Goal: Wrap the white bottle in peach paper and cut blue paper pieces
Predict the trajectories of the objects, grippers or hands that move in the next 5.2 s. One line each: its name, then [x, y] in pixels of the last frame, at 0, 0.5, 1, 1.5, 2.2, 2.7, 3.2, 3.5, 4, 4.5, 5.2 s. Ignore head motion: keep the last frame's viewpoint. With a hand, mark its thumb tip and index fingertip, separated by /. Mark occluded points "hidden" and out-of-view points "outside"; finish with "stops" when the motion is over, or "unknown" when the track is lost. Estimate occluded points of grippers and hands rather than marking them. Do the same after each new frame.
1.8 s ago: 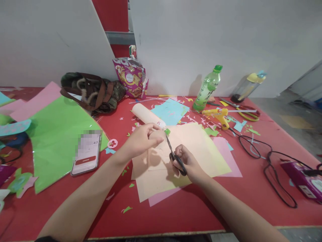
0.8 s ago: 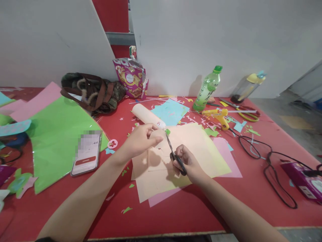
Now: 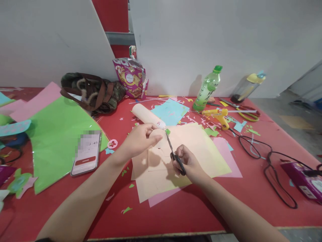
black-handled scissors: [174, 155] [174, 156] [174, 155] [175, 154] [181, 148] [178, 149] [176, 152] stops
peach paper circle: [159, 138] [161, 140] [159, 138] [158, 138] [166, 154] [164, 141] [165, 138] [166, 140] [165, 139] stops
left hand: [162, 137]/[160, 135] [163, 141]/[161, 137] [162, 139]/[160, 134] [161, 136]/[158, 132] [170, 157]/[169, 148] [166, 140]/[163, 141] [165, 136]/[162, 137] [166, 137]/[162, 139] [165, 137]/[162, 139] [163, 136]/[161, 134] [165, 137]/[163, 138]
right hand: [172, 159]/[180, 156] [174, 160]/[178, 156] [172, 160]/[181, 157] [173, 157]/[182, 156] [173, 159]/[183, 148] [173, 158]/[182, 149] [179, 159]/[178, 154] [179, 158]/[178, 154] [177, 156]/[179, 154] stops

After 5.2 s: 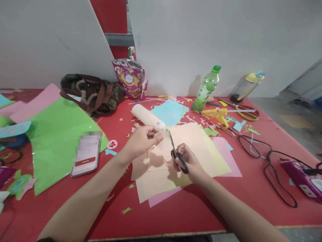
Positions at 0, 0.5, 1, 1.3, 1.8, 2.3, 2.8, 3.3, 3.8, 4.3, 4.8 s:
left hand: [165, 137]/[162, 138] [162, 136]/[161, 133] [162, 136]/[159, 135] [164, 138]/[161, 138] [162, 136]/[160, 133] [160, 133]/[156, 129] [159, 132]/[156, 130] [162, 137]/[159, 135] [162, 139]/[161, 136] [161, 135]/[159, 132] [158, 132]/[156, 129]

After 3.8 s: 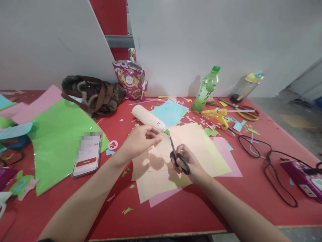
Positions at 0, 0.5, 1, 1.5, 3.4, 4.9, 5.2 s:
black-handled scissors: [176, 154] [175, 154] [175, 153] [168, 156] stops
peach paper circle: [163, 141] [161, 140] [160, 137] [158, 131] [166, 141] [158, 147] hidden
yellow hot glue gun: [218, 116] [218, 116] [218, 116] [218, 116] [246, 116] [192, 146] [199, 140]
left hand: [162, 139]/[161, 136] [161, 135]/[159, 133] [158, 132]/[157, 130] [156, 131]/[154, 126] [159, 143]/[164, 141] [161, 145]/[163, 144] [155, 141]/[157, 132]
right hand: [177, 158]/[181, 154] [176, 158]/[182, 154] [173, 157]/[182, 154] [172, 163]/[172, 155] [221, 125]/[226, 128] [192, 153]/[191, 162] [193, 148]/[196, 157]

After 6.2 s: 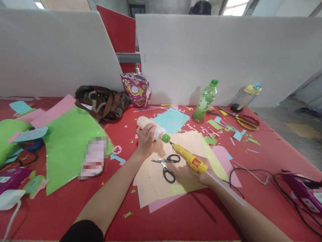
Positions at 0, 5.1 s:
yellow hot glue gun: [192, 159] [194, 146]
right hand: [188, 164]/[189, 165] [195, 154]/[192, 146]

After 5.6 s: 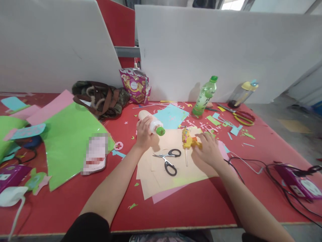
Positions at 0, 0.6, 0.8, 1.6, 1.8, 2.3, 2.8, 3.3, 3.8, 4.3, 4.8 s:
peach paper circle: hidden hidden hidden [167, 137] [163, 136] [162, 133] stops
yellow hot glue gun: [189, 141] [203, 145] stops
right hand: [195, 145]/[193, 138] [159, 149]/[160, 145] [158, 149]/[158, 145] [174, 132]/[170, 135] [171, 133]/[169, 135] [169, 131]/[170, 132] [168, 129]/[168, 130] [165, 132]/[161, 130] [168, 127]/[164, 122] [169, 128]/[166, 130] [172, 133]/[165, 133]

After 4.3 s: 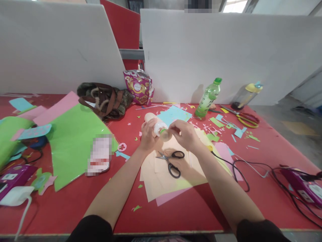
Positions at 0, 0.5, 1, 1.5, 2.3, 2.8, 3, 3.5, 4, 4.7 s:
black-handled scissors: [171, 161] [171, 161] [171, 161] [170, 162] [182, 147] [175, 138] [176, 138] [177, 138] stops
peach paper circle: [166, 134] [165, 134] [165, 135] [164, 132] [163, 129] [165, 128] [165, 128] [165, 129] stops
right hand: [173, 130]/[170, 132] [176, 135]/[169, 135] [176, 139]/[167, 138] [175, 166]/[174, 164] [188, 151]/[188, 149] [181, 142]/[176, 134] [181, 141]/[175, 135] [183, 141]/[177, 135] stops

